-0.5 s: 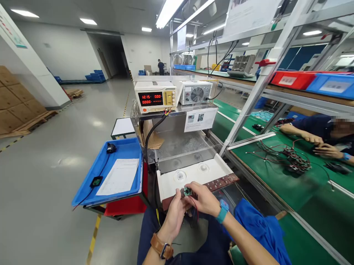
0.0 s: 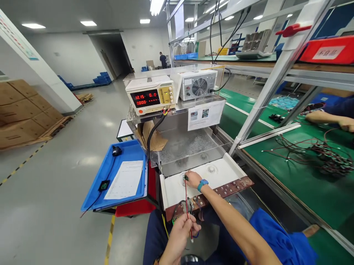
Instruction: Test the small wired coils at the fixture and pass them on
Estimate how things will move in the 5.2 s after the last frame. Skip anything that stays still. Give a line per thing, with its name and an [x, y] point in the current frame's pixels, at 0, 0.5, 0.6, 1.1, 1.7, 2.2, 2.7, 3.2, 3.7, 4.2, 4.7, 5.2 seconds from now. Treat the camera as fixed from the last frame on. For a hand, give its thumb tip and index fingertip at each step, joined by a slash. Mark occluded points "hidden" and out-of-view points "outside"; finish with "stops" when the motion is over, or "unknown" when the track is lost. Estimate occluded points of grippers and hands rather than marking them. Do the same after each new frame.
small wired coil with green board: [186, 177] [187, 178] [188, 177] [187, 178] [187, 178] [186, 178] [185, 178] [204, 165] [341, 172] hidden hidden hidden
left hand: [193, 215]/[195, 219] [203, 203]/[202, 204] [204, 204]/[202, 205] [199, 188]/[195, 193] [197, 188]/[194, 194] [195, 189]/[193, 195] [195, 189]/[193, 195] [208, 180]/[200, 181] [226, 181]/[221, 179] unknown
right hand: [186, 180]/[186, 178] [185, 181]/[187, 179] [185, 180]/[187, 179] [184, 180]/[186, 177] [185, 181]/[186, 177] [185, 181]/[186, 178] [185, 181]/[185, 178] [201, 165]/[204, 162] [332, 173]/[344, 176] unknown

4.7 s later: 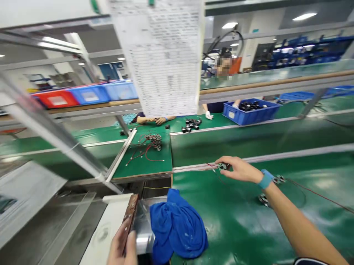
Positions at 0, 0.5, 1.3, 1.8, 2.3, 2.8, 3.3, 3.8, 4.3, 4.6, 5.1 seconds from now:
small wired coil with green board: [223, 166] outside outside outside outside outside outside outside [105, 209] [153, 152] hidden
right hand: [223, 171]/[215, 165] outside outside outside outside outside outside outside [100, 213]/[102, 210] [153, 155]/[155, 152] [203, 174]/[203, 173]

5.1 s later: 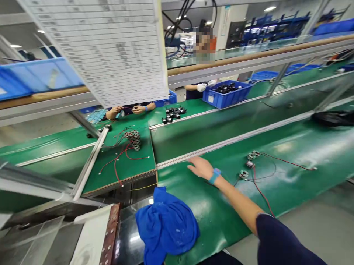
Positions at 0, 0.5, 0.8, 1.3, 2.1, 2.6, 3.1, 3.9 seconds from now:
small wired coil with green board: [243, 175] [226, 168] outside outside outside outside outside outside
right hand: [187, 165]/[188, 164] [225, 170]/[218, 166] [128, 233]/[107, 233] outside outside outside outside outside

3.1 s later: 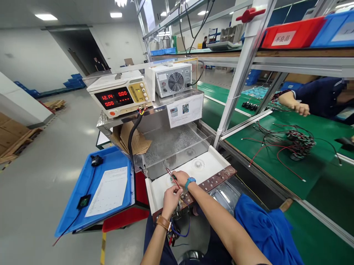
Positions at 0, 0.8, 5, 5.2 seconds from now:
small wired coil with green board: hidden hidden outside [315, 228]
right hand: [173, 181]/[173, 176] [174, 182]/[172, 177] outside [320, 217]/[310, 229]

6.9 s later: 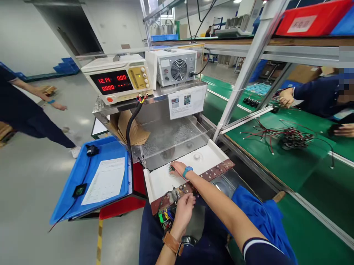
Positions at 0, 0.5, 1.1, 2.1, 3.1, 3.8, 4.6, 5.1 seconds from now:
small wired coil with green board: [171, 169] [172, 168] [173, 168] [172, 169] [175, 160] [297, 142] hidden hidden
small wired coil with green board: hidden hidden hidden hidden hidden hidden outside [331, 220]
left hand: [195, 193]/[196, 195] [197, 192]/[197, 195] [185, 176]/[183, 179] [182, 180]/[181, 184] [183, 173]/[180, 173] unknown
right hand: [171, 173]/[171, 169] [171, 173]/[171, 168] [172, 172]/[171, 167] [171, 173]/[171, 167] [174, 163]/[176, 158] [298, 141]/[303, 143] outside [237, 181]/[230, 172]

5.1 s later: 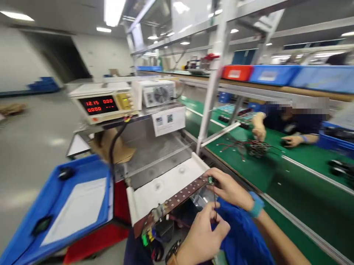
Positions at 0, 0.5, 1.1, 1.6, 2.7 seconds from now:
small wired coil with green board: [211, 180] [153, 186] [155, 185] stops
left hand: [229, 223]/[222, 207] [156, 230]/[163, 238] [150, 199]/[157, 203] [159, 189]/[160, 194] [164, 194]/[162, 201]
right hand: [208, 185]/[202, 178] [149, 188]/[157, 183] [154, 190]/[157, 184] stops

